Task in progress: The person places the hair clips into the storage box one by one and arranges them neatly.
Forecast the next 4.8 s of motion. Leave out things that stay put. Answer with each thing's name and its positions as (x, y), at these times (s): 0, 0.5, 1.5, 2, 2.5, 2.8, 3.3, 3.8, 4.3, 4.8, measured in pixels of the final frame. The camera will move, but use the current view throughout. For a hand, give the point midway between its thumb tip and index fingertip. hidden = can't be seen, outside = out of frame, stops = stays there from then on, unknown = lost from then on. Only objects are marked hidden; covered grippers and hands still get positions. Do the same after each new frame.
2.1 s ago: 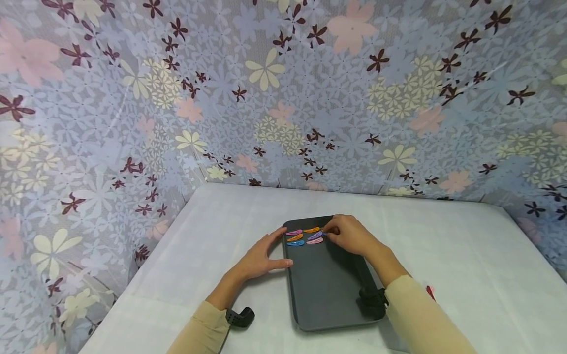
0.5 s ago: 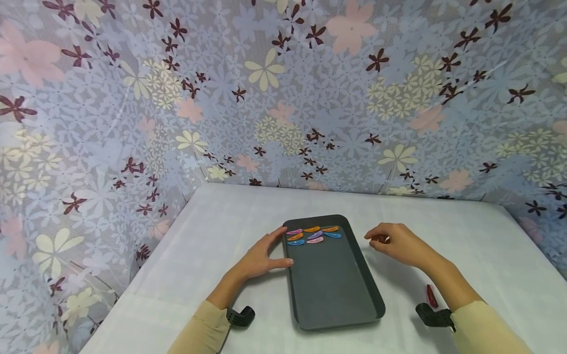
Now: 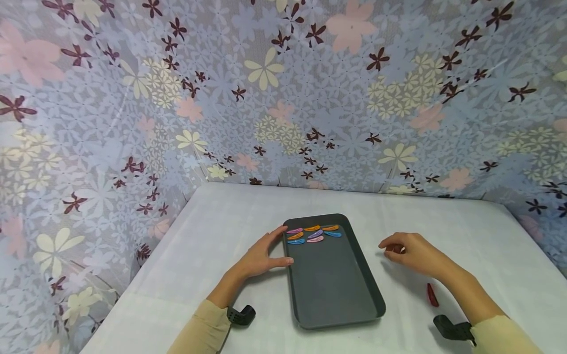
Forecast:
red hair clip: (432, 295) (432, 295) (432, 295) (432, 295) (436, 297) (441, 295) (438, 290) (438, 294) (436, 293) (421, 280)
right hand: (387, 249) (399, 258) (412, 266) (420, 270) (426, 280) (427, 279) (436, 286) (439, 294) (437, 292) (423, 280)

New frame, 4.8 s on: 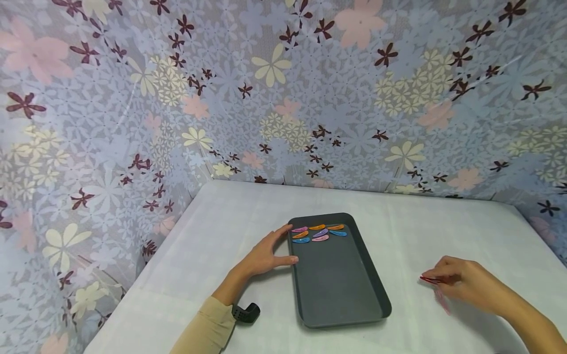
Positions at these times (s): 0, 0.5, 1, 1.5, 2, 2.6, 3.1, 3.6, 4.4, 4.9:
red hair clip: (430, 280) (413, 268) (394, 251) (374, 231) (352, 225) (339, 233) (343, 243) (341, 248) stops
right hand: (431, 280) (417, 267) (399, 251) (379, 232) (357, 225) (348, 232) (350, 241) (349, 245) (366, 232) (394, 244)

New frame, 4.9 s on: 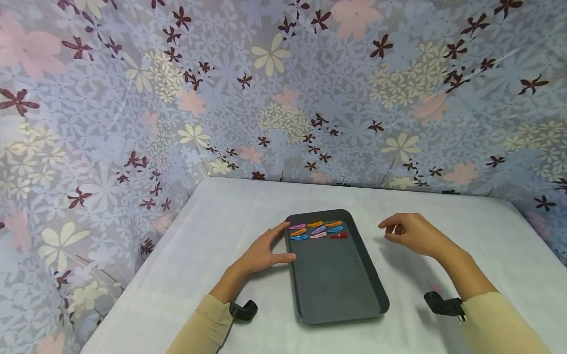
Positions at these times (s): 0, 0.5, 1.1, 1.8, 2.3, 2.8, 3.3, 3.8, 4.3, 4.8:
light pink hair clip: (436, 289) (436, 289) (436, 289) (442, 296) (436, 291) (424, 274) (404, 255) (384, 241) (358, 233) (338, 233)
right hand: (387, 231) (403, 253) (423, 279) (446, 292) (440, 289) (429, 273) (408, 255) (388, 241) (366, 233) (346, 233)

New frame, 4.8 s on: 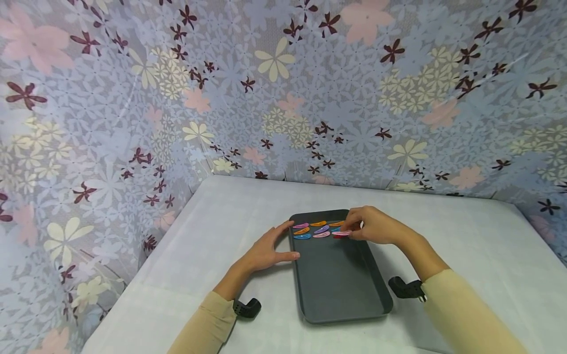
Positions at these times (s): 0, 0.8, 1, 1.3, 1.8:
light pink hair clip: (342, 233) (313, 241) (309, 244) (305, 244) (303, 244)
right hand: (350, 233) (322, 241) (319, 243) (314, 243) (311, 242)

